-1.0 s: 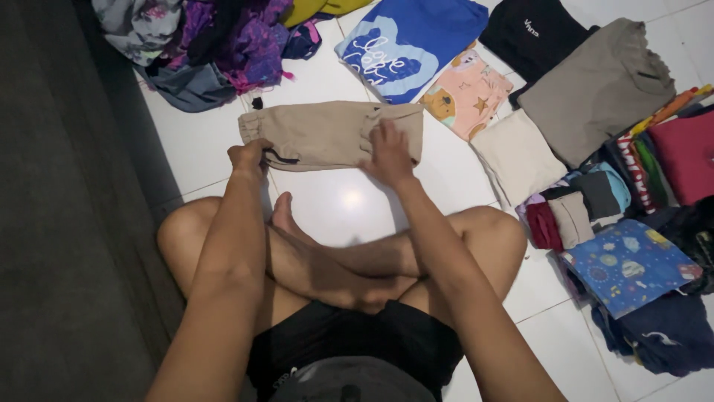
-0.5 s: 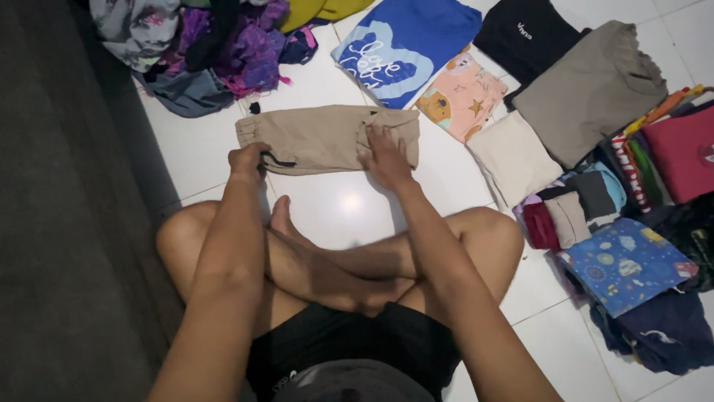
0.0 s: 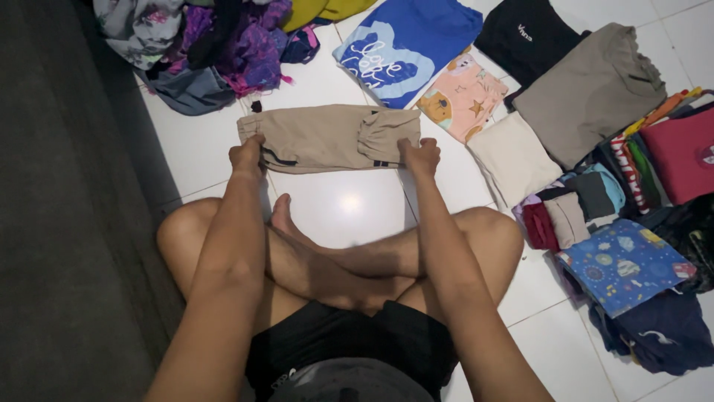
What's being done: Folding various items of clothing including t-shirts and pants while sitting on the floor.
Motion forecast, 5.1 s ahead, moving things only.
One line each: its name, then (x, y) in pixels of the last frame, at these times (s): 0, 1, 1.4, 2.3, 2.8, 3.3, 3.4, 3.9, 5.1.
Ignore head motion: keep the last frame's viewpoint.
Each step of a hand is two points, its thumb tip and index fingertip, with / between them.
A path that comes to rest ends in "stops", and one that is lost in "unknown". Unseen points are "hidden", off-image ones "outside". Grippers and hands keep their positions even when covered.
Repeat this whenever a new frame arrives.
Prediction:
beige jogger pants: (329, 138) (326, 135) (327, 135) (325, 137) (329, 138) (354, 135) (353, 137) (338, 137) (544, 124)
left hand: (262, 135)/(260, 144) (257, 134)/(257, 141) (253, 138)/(252, 142) (245, 146)/(246, 148) (257, 143)/(254, 145) (285, 137)/(282, 142) (291, 139)/(289, 143) (301, 141)/(299, 145) (504, 167)/(520, 130)
right hand: (401, 141)/(425, 141) (400, 153)/(396, 137) (414, 150)/(415, 135) (372, 129)/(384, 106) (405, 131)/(423, 132) (434, 129)/(444, 127) (429, 128)/(439, 121) (352, 149)/(353, 133) (556, 144)/(557, 132)

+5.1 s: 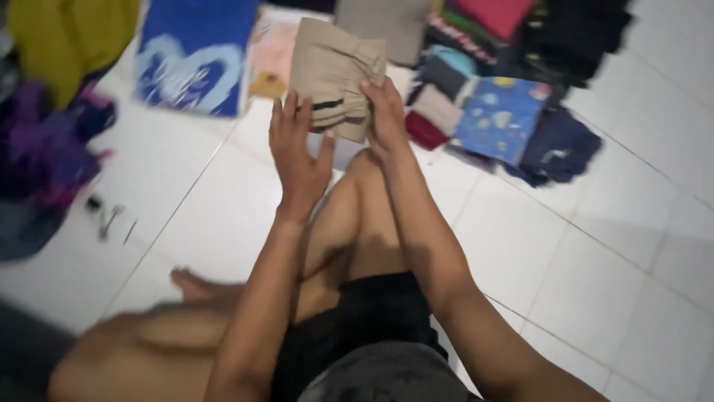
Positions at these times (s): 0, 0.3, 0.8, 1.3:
beige jogger pants: (337, 78) (521, 103) (611, 135) (601, 133)
left hand: (333, 138)/(315, 102) (471, 154)/(474, 106) (595, 187)/(607, 148) (558, 173)/(577, 152)
right hand: (364, 84)/(361, 71) (541, 111)/(542, 95) (644, 140)/(653, 137) (591, 135)/(615, 117)

